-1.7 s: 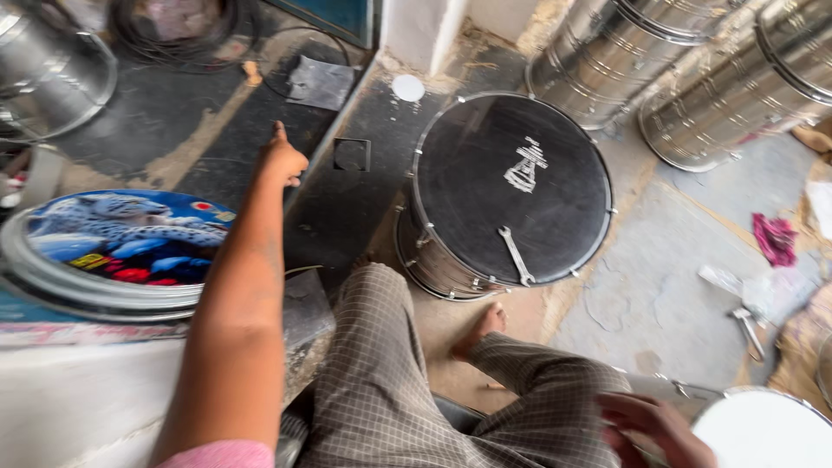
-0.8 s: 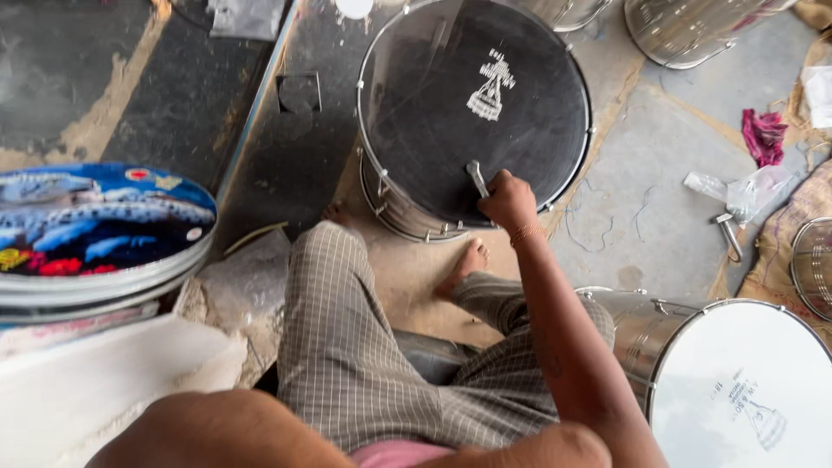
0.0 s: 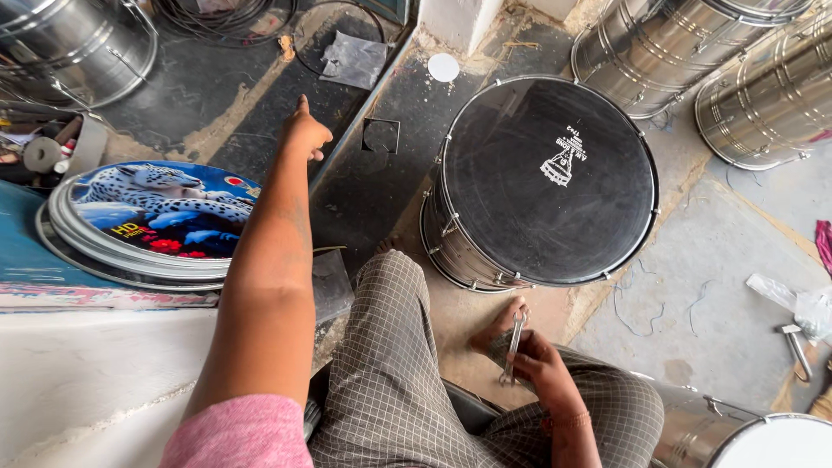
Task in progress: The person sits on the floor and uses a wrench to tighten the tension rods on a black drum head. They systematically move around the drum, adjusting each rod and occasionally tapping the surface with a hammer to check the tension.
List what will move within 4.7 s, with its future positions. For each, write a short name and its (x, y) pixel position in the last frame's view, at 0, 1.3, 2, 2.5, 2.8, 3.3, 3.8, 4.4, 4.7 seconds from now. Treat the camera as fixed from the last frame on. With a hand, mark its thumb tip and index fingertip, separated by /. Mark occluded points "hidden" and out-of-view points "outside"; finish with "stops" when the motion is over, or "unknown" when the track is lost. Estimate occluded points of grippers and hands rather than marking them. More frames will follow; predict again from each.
steel drum with black head: (543, 185) (548, 172) (552, 168) (552, 169) (551, 170) (555, 167) (556, 167) (556, 169) (552, 173)
silver wrench: (514, 347) (477, 310) (489, 309) (497, 308) (499, 303) (503, 296) (505, 298) stops
left hand: (323, 139)/(294, 96) (522, 284)/(519, 260) (521, 278)/(514, 263) (523, 278)/(515, 263) (520, 275)/(513, 262) (523, 280)/(516, 265) stops
right hand: (510, 350)/(508, 342) (474, 306)/(478, 307) (475, 276)/(468, 277) (491, 307)/(489, 308) (469, 278)/(463, 275) (501, 299)/(501, 303) (477, 295)/(472, 291) (485, 301)/(490, 288) (501, 311)/(513, 293)

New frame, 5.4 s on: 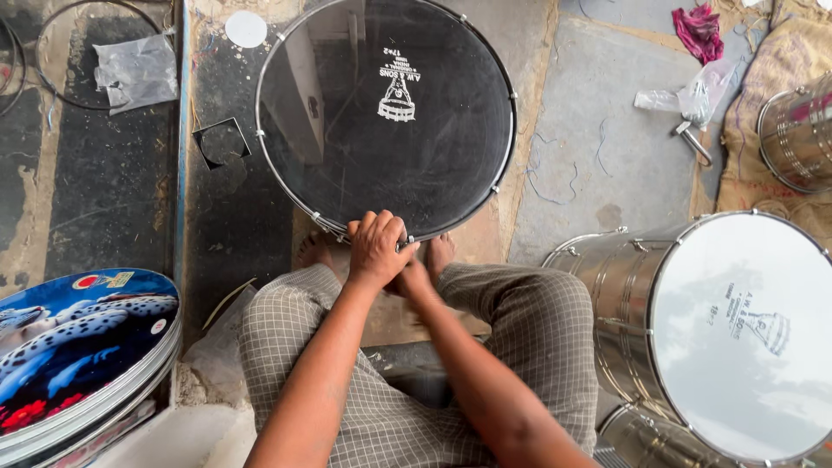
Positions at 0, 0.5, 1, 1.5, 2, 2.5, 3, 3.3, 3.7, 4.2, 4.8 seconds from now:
steel drum with black head: (386, 120) (379, 119) (399, 140) (380, 161) (377, 140) (378, 139) stops
silver wrench: (449, 251) (463, 246) (472, 226) (437, 266) (403, 305) (413, 286) (421, 270) hidden hidden hidden (434, 259)
left hand: (417, 245)/(399, 240) (331, 180)/(318, 181) (308, 183)/(301, 193) (363, 249)/(358, 266) (408, 262)/(391, 249) (410, 263)/(393, 252) stops
right hand: (391, 260)/(403, 241) (459, 239)/(457, 248) (470, 213)/(468, 218) (502, 202)/(498, 192) (400, 302)/(401, 298) (375, 280)/(380, 270) (416, 276)/(417, 270) (369, 275)/(371, 270) (418, 276)/(419, 271) (372, 278)/(376, 272) (434, 268)/(433, 248)

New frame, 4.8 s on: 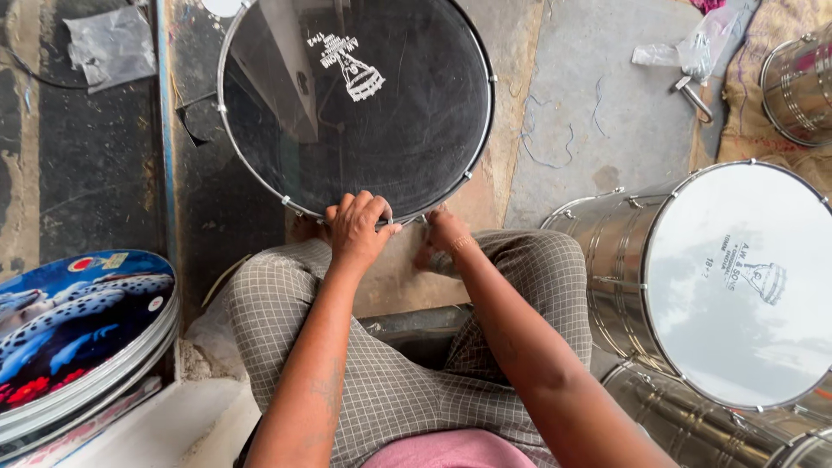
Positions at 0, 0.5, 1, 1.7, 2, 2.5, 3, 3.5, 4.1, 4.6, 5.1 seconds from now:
steel drum with black head: (356, 95) (352, 98) (350, 94) (359, 95) (351, 94) (349, 89) (301, 122) (301, 122) (301, 122) (301, 122) (360, 109)
silver wrench: (428, 226) hidden hidden hidden (415, 241) hidden hidden hidden hidden hidden (407, 283)
left hand: (400, 230)/(386, 218) (396, 228)/(382, 217) (399, 228)/(383, 216) (401, 229)/(387, 217) (402, 225)/(387, 214) (402, 221)/(387, 211) (390, 298)/(374, 283) (390, 393)/(366, 377) (364, 351)/(356, 332) (313, 200)/(308, 187) (400, 241)/(387, 228)
right hand: (428, 235)/(426, 215) (359, 240)/(362, 234) (432, 243)/(437, 221) (402, 248)/(402, 241) (411, 256)/(419, 247) (379, 250)/(370, 238) (493, 253)/(489, 247) (765, 336)/(769, 299) (761, 318)/(772, 269) (455, 232)/(449, 223) (406, 279)/(406, 273)

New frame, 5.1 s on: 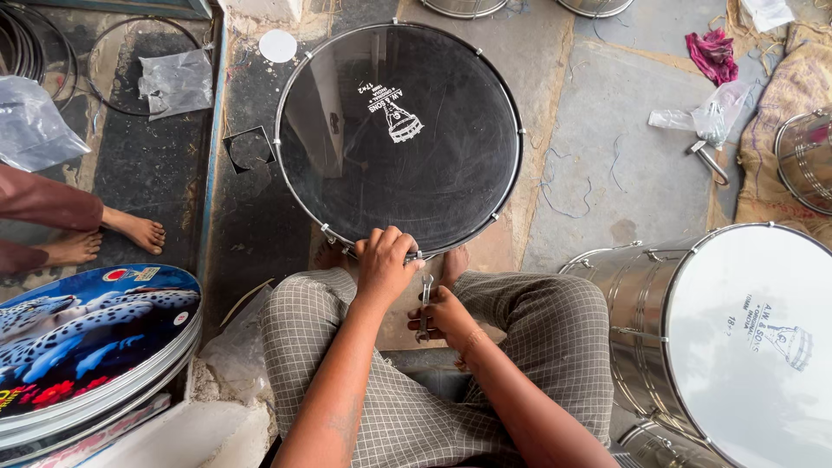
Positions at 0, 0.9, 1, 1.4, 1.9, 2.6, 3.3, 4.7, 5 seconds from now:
steel drum with black head: (399, 142) (399, 138) (394, 142) (408, 144) (396, 141) (440, 158) (407, 135) stops
silver wrench: (425, 308) (430, 270) (438, 272) (480, 240) (521, 164) (469, 272) (438, 264) hidden (436, 283)
left hand: (423, 265)/(413, 251) (424, 261)/(411, 251) (413, 251)/(400, 245) (302, 172)/(288, 170) (368, 232)/(369, 250) (557, 355)/(572, 320) (446, 253)/(432, 239) (439, 259)/(421, 248) (438, 257)/(420, 246)
right hand: (424, 304)/(424, 299) (435, 274)/(432, 270) (445, 274)/(443, 264) (476, 229)/(473, 238) (507, 164)/(515, 169) (466, 267)/(466, 259) (416, 278)/(418, 270) (440, 278)/(436, 270) (433, 293)/(439, 295)

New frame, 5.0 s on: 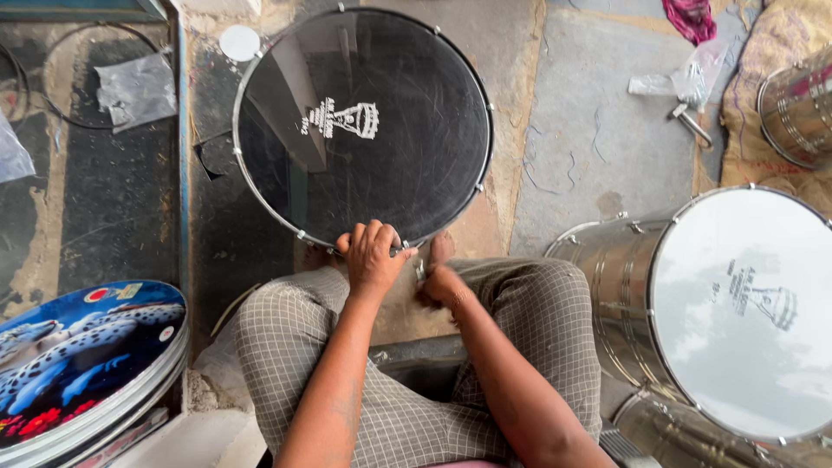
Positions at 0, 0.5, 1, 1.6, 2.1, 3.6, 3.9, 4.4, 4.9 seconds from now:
silver wrench: (421, 276) (416, 281) (412, 286) (411, 288) (411, 291) hidden (419, 280) (414, 287) (409, 294)
right hand: (419, 286)/(425, 287) (382, 278)/(379, 273) (406, 296)/(409, 288) (388, 267)/(389, 261) (407, 295)/(406, 295) (419, 264)/(417, 257) (419, 297)/(437, 273) (393, 283)/(399, 271) (406, 297)/(404, 296)

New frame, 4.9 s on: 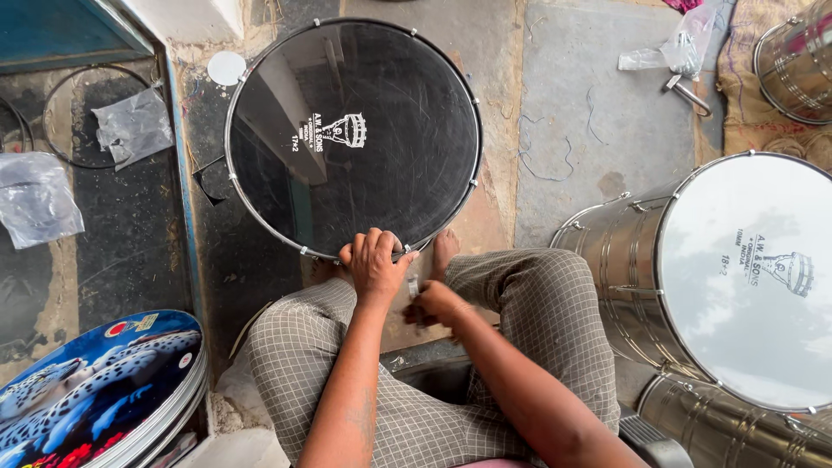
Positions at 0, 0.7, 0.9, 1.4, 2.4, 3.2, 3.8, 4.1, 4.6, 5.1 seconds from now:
silver wrench: (413, 295) (418, 290) (419, 289) hidden hidden (414, 289) (423, 282) (428, 278) (435, 273) hidden
right hand: (411, 299)/(409, 298) (430, 277)/(430, 240) (416, 293)/(417, 290) (412, 267)/(416, 257) (428, 260)/(428, 255) (407, 297)/(409, 294) (383, 270)/(381, 265) (436, 261)/(433, 249) (439, 287)/(441, 288) (390, 278)/(388, 273)

